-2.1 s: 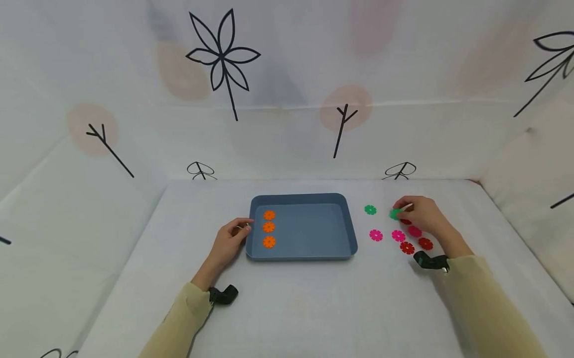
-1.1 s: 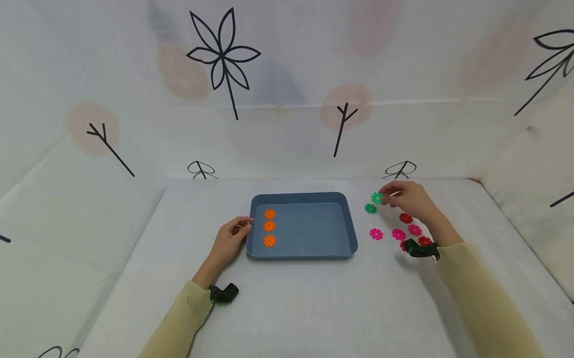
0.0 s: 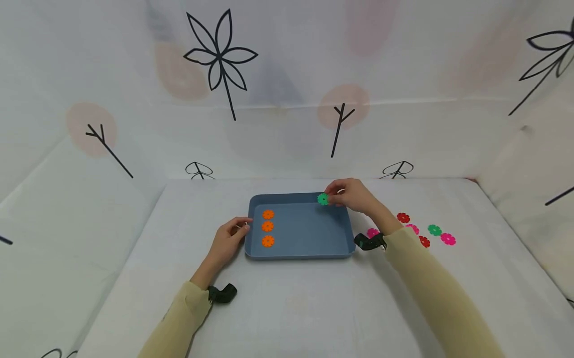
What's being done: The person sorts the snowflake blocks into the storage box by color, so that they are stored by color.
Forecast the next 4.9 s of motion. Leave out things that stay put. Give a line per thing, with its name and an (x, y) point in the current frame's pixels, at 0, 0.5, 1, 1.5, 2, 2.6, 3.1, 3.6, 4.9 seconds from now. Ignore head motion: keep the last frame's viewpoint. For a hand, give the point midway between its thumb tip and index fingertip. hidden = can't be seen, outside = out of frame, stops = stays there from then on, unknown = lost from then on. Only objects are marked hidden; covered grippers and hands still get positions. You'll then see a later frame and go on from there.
green snowflake block: (323, 199) (307, 203) (296, 205) (290, 210) (288, 212) stops
right hand: (335, 197) (319, 202) (307, 205) (302, 209) (298, 210) (298, 209) (298, 210) (297, 211) (326, 194)

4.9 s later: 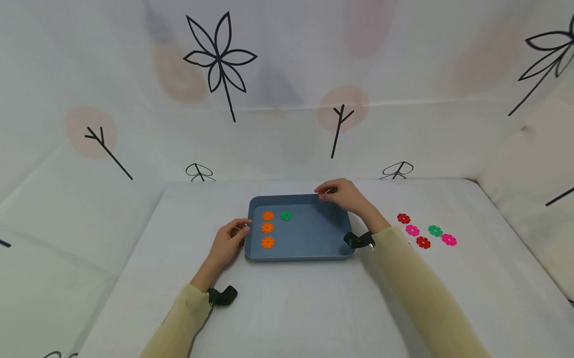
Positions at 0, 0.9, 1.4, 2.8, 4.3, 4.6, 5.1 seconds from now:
green snowflake block: (368, 209) (368, 209) (368, 208) (369, 202) (321, 196) (311, 199) (294, 209)
right hand: (326, 195) (379, 206) (378, 209) (381, 197) (333, 192) (321, 196) (306, 205)

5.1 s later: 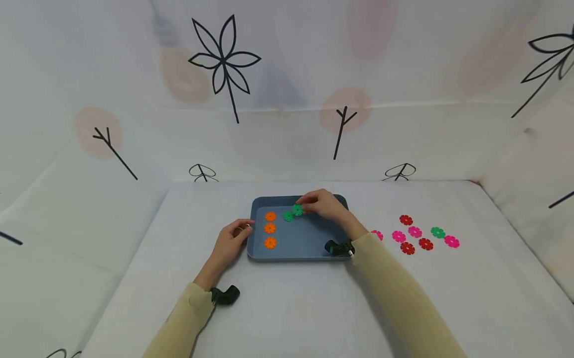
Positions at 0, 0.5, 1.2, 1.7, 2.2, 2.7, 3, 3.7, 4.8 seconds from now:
green snowflake block: (297, 210) (295, 218) (293, 223) (292, 225) stops
right hand: (308, 206) (306, 214) (303, 219) (303, 220) (303, 222) (303, 220) (309, 213) (363, 190) (457, 229)

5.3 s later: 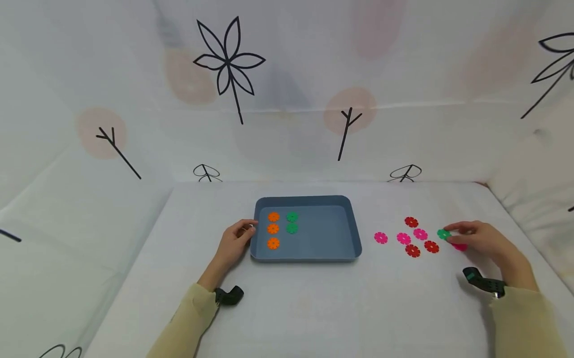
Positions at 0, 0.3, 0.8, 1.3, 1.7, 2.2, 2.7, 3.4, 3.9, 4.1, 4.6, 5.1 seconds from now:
green snowflake block: (444, 234) (444, 233) (446, 234) (446, 231) (448, 231) (446, 231) (447, 227) (414, 210) (371, 208) (356, 208) (324, 210) (303, 219)
right hand: (458, 236) (458, 237) (459, 236) (457, 234) (459, 233) (459, 228) (460, 220) (425, 205) (383, 203) (367, 203) (334, 207) (313, 214)

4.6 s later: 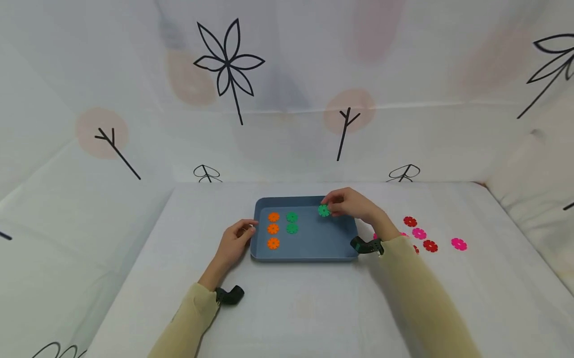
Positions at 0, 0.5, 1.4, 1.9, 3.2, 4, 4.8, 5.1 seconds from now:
green snowflake block: (324, 210) (302, 219) (295, 237) (295, 239) (292, 244) stops
right hand: (333, 207) (312, 214) (305, 233) (305, 234) (303, 233) (323, 211) (415, 212) (422, 219)

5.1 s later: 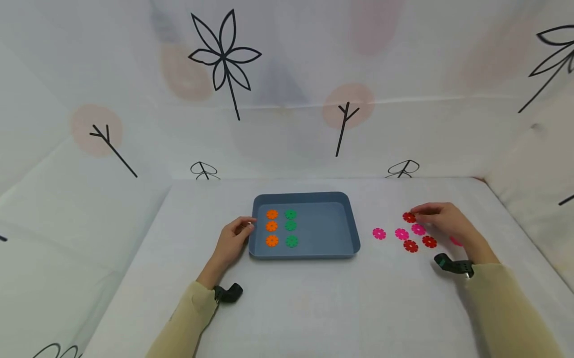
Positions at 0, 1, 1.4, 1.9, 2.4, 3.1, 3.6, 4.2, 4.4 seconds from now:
red snowflake block: (409, 217) (409, 216) (409, 217) (408, 216) (409, 215) (408, 213) (402, 206) (380, 196) (370, 193)
right hand: (422, 215) (419, 215) (419, 216) (418, 215) (420, 217) (419, 209) (415, 201) (392, 191) (383, 188)

